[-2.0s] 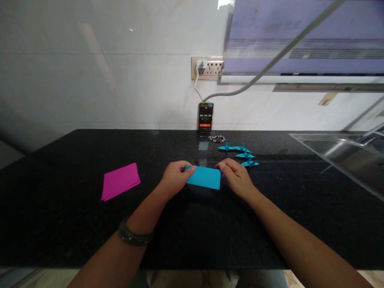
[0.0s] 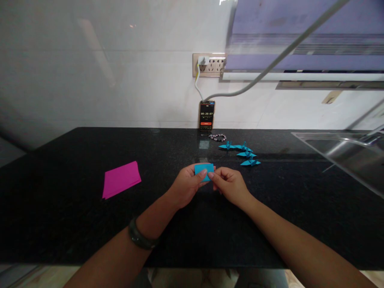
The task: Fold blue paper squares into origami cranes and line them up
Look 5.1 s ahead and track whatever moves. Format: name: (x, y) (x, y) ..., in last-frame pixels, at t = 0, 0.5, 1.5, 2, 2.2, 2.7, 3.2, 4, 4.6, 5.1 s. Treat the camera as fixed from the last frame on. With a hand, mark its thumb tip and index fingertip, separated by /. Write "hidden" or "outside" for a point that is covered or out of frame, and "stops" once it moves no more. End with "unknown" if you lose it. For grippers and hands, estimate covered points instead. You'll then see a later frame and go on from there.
blue origami paper sheet: (204, 172) (205, 175) (205, 176) (205, 176) (207, 177) (208, 183) (206, 179) (202, 184) (202, 178) (206, 179)
left hand: (208, 171)/(212, 168) (208, 171)/(210, 164) (208, 171)/(212, 168) (208, 171)/(214, 169) (208, 171)/(213, 171) (208, 177)/(208, 180) (205, 173)/(205, 176) (206, 174)/(206, 179) (201, 167)/(202, 171) (205, 170)/(204, 174)
right hand: (210, 175)/(214, 184) (213, 172)/(214, 169) (214, 171)/(214, 173) (215, 171)/(215, 174) (215, 171)/(216, 175) (214, 175)/(214, 179) (212, 176)/(213, 181) (210, 182)/(211, 186) (213, 172)/(212, 177) (215, 171)/(216, 176)

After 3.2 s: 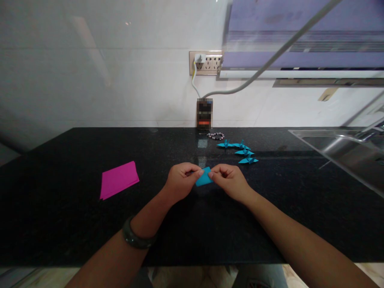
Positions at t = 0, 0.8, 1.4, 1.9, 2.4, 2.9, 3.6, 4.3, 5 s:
blue origami paper sheet: (204, 178) (200, 183) (200, 177) (204, 177) (212, 185) (209, 181) (206, 175) (203, 172) (209, 176)
left hand: (202, 171)/(203, 174) (204, 172)/(204, 177) (199, 166)/(200, 169) (203, 169)/(202, 173) (210, 179)/(209, 186) (206, 175)/(208, 181) (202, 170)/(204, 175) (200, 168)/(200, 171) (201, 165)/(205, 170)
right hand: (210, 174)/(211, 179) (208, 180)/(209, 184) (211, 170)/(209, 175) (213, 169)/(214, 174) (211, 171)/(213, 175) (211, 171)/(215, 178) (213, 167)/(217, 178) stops

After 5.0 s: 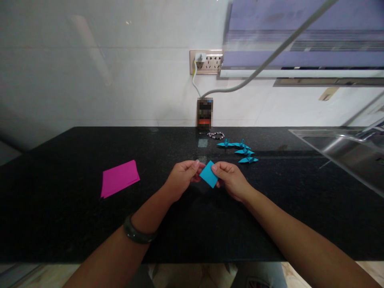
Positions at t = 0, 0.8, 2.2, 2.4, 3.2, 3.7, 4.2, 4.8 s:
blue origami paper sheet: (209, 174) (210, 180) (198, 179) (196, 178) (194, 175) (198, 180) stops
left hand: (201, 164)/(205, 169) (206, 173)/(211, 170) (203, 169)/(205, 170) (202, 168)/(204, 169) (199, 165)/(202, 167) (204, 170)/(204, 171) (205, 170)/(205, 170) (202, 166)/(204, 171)
right hand: (214, 165)/(215, 175) (211, 169)/(210, 179) (214, 175)/(205, 168) (212, 177)/(202, 171) (210, 181)/(200, 172) (208, 174)/(207, 171) (206, 175)/(208, 179) (207, 174)/(209, 179)

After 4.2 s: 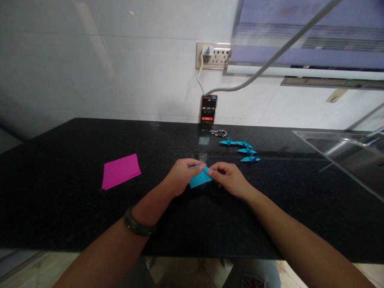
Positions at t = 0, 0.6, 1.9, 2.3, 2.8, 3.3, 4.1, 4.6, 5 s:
left hand: (207, 167)/(207, 167) (205, 163)/(206, 168) (204, 163)/(203, 171) (208, 170)/(204, 171) (204, 164)/(204, 172) (207, 172)/(205, 174) (200, 161)/(197, 165) (202, 165)/(199, 168) (206, 169)/(203, 173)

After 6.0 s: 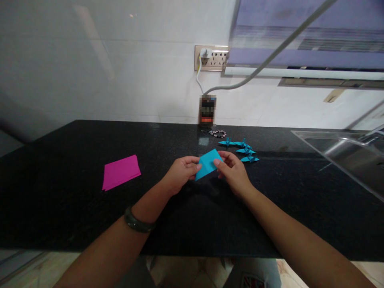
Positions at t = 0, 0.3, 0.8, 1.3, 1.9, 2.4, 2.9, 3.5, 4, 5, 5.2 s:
blue origami paper sheet: (208, 163) (209, 168) (202, 173) (200, 174) (199, 175) (199, 174) (198, 178) (203, 180) (198, 172) (204, 174) (205, 178)
left hand: (204, 166)/(203, 164) (205, 166)/(205, 166) (203, 164)/(203, 167) (203, 164)/(203, 167) (203, 165)/(203, 168) (202, 164)/(202, 167) (204, 166)/(201, 170) (208, 169)/(206, 173) (201, 162)/(199, 164) (206, 165)/(205, 168) (208, 169)/(206, 171)
right hand: (216, 162)/(218, 155) (210, 169)/(211, 167) (214, 173)/(203, 164) (212, 181)/(200, 170) (211, 182)/(200, 171) (210, 183)/(200, 172) (209, 185)/(199, 175) (209, 173)/(209, 181) (216, 172)/(213, 179) (208, 172)/(209, 170) (208, 173)/(211, 178)

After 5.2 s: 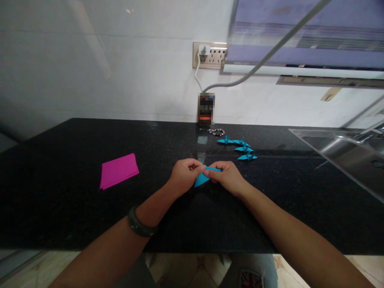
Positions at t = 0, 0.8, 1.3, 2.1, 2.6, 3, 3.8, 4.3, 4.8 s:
blue origami paper sheet: (203, 176) (204, 164) (205, 166) (215, 171) (213, 175) (209, 169) (208, 160) (212, 164) (211, 168)
left hand: (206, 168)/(204, 169) (199, 161)/(197, 166) (200, 162)/(199, 167) (207, 168)/(207, 170) (208, 167)/(204, 179) (204, 163)/(201, 171) (208, 167)/(207, 174) (213, 176)/(211, 182) (213, 176)/(206, 183)
right hand: (206, 172)/(209, 176) (214, 162)/(211, 165) (208, 172)/(209, 169) (208, 171)/(211, 171) (212, 172)/(209, 172) (210, 168)/(210, 161) (209, 168)/(208, 164) (210, 167)/(211, 172) (213, 163)/(212, 170)

